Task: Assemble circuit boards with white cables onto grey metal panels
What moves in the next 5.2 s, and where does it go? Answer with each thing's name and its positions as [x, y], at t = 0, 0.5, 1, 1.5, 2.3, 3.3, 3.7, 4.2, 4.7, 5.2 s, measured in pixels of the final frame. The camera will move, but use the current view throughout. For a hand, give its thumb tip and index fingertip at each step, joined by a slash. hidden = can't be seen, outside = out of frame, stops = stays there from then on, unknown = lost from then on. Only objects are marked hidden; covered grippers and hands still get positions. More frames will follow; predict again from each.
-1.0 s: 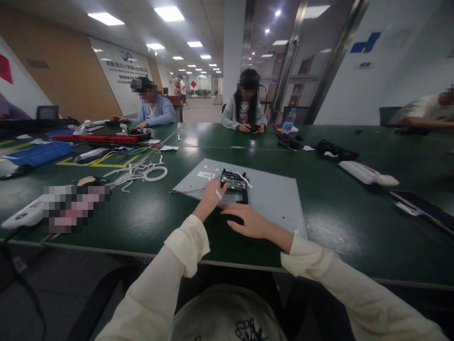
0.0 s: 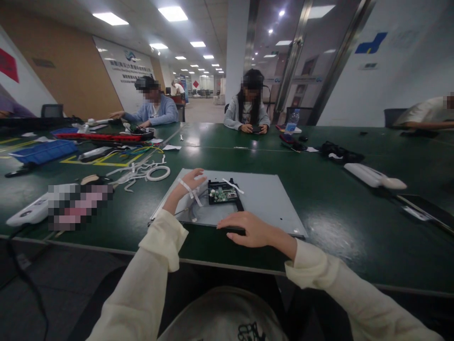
circuit board on black bracket with white cables: [223, 194] [225, 194] [223, 192] [227, 190] [228, 191] [230, 190] stops
left hand: [206, 177]/[205, 172] [213, 196]/[212, 171] [207, 179]/[205, 168] [203, 176]/[203, 172] [218, 187]/[220, 177] [226, 177]/[229, 175] [241, 181]/[241, 177] [244, 188]/[240, 181] stops
right hand: [230, 238]/[217, 231] [235, 205]/[233, 174] [229, 202]/[230, 170] [233, 199]/[235, 171] [234, 200]/[237, 172] [254, 190]/[247, 188] [252, 197]/[243, 192] [251, 193]/[246, 193] stops

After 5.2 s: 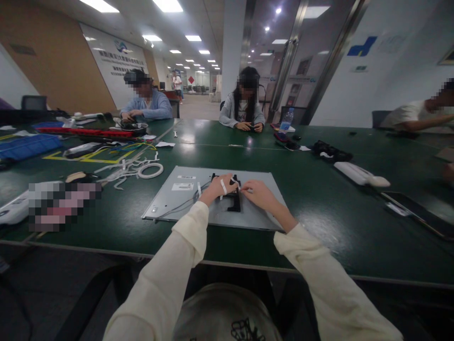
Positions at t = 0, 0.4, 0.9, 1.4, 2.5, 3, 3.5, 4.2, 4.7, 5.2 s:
left hand: [238, 185]/[234, 178] [230, 160]/[234, 160] [200, 173]/[200, 171] [197, 183]/[199, 184] [202, 184]/[201, 175] [190, 197]/[199, 184] [195, 198]/[204, 192] [198, 206]/[205, 195] [198, 213]/[205, 198] [205, 195]/[210, 185]
right hand: [243, 191]/[240, 193] [230, 188]/[226, 189] [230, 189]/[230, 196] [225, 201]/[224, 178] [225, 203]/[222, 180] [225, 204]/[221, 181] [225, 204]/[220, 182] [226, 197]/[223, 181] [247, 177]/[248, 184] [242, 189]/[248, 197]

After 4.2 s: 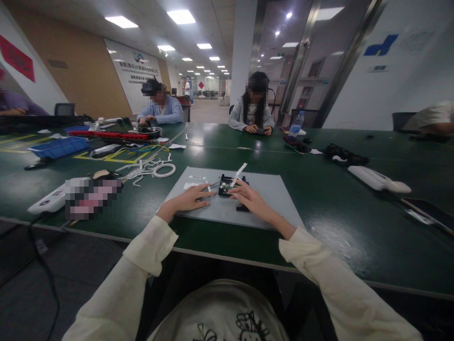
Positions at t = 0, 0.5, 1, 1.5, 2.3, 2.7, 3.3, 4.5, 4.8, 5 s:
grey metal panel: [231, 198] [231, 198] [231, 198] [231, 198] [231, 198] [231, 198] [235, 194] [336, 190] [344, 193] [345, 193]
circuit board on black bracket with white cables: [231, 189] [233, 188] [233, 188] [234, 187] [234, 188] [234, 188] [238, 184] [324, 179] [331, 182] [331, 182]
left hand: [208, 204]/[215, 194] [208, 210]/[214, 196] [215, 193]/[219, 184] [242, 194]/[239, 200] [241, 200]/[236, 199] [230, 199]/[228, 200] [227, 191]/[225, 191] [233, 197]/[231, 202] stops
right hand: [235, 196]/[232, 181] [256, 177]/[257, 184] [250, 189]/[256, 197] [250, 193]/[255, 203] [250, 198]/[258, 202] [250, 200]/[250, 195] [236, 218]/[231, 193] [296, 182]/[304, 178] [300, 182]/[310, 180] [300, 182]/[311, 180]

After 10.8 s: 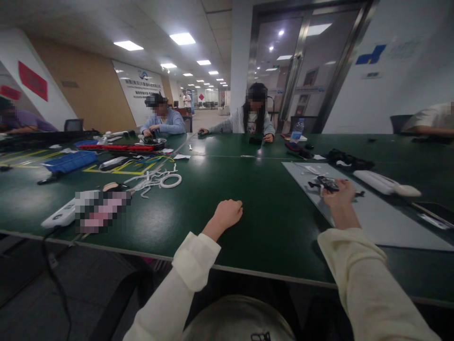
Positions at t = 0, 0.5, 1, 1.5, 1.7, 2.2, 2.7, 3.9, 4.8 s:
circuit board on black bracket with white cables: [331, 185] [333, 182] [309, 162] [243, 187] [236, 193] [237, 192] [235, 194] [229, 200] [228, 200]
left hand: [243, 209]/[239, 213] [242, 210]/[239, 214] [242, 209]/[239, 212] [227, 187]/[227, 187] [214, 179]/[213, 178] [215, 193]/[217, 191] [211, 194]/[212, 191] [229, 199]/[231, 194] [234, 208]/[234, 196]
right hand: [341, 182]/[337, 181] [346, 183]/[339, 180] [324, 170]/[316, 164] [263, 186]/[251, 184] [256, 191]/[243, 189] [259, 191]/[245, 189] [255, 193]/[242, 190] [260, 194]/[256, 192] [288, 191]/[295, 183]

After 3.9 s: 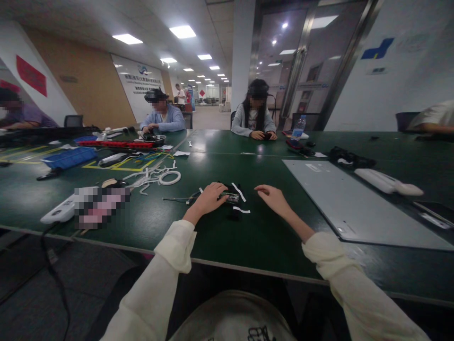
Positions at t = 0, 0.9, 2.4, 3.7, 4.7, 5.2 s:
grey metal panel: [355, 199] [354, 199] [285, 192] [282, 191] [266, 199] [261, 196]
circuit board on black bracket with white cables: [227, 197] [227, 197] [227, 195] [224, 184] [218, 180] [206, 169]
left hand: [228, 197]/[230, 192] [233, 205]/[232, 193] [234, 203]/[231, 191] [229, 193]/[225, 180] [224, 188]/[219, 175] [211, 176]/[203, 166]
right hand: [259, 192]/[255, 189] [288, 188]/[295, 181] [257, 194]/[251, 192] [256, 195]/[250, 197] [244, 213]/[238, 217] [245, 215]/[239, 217]

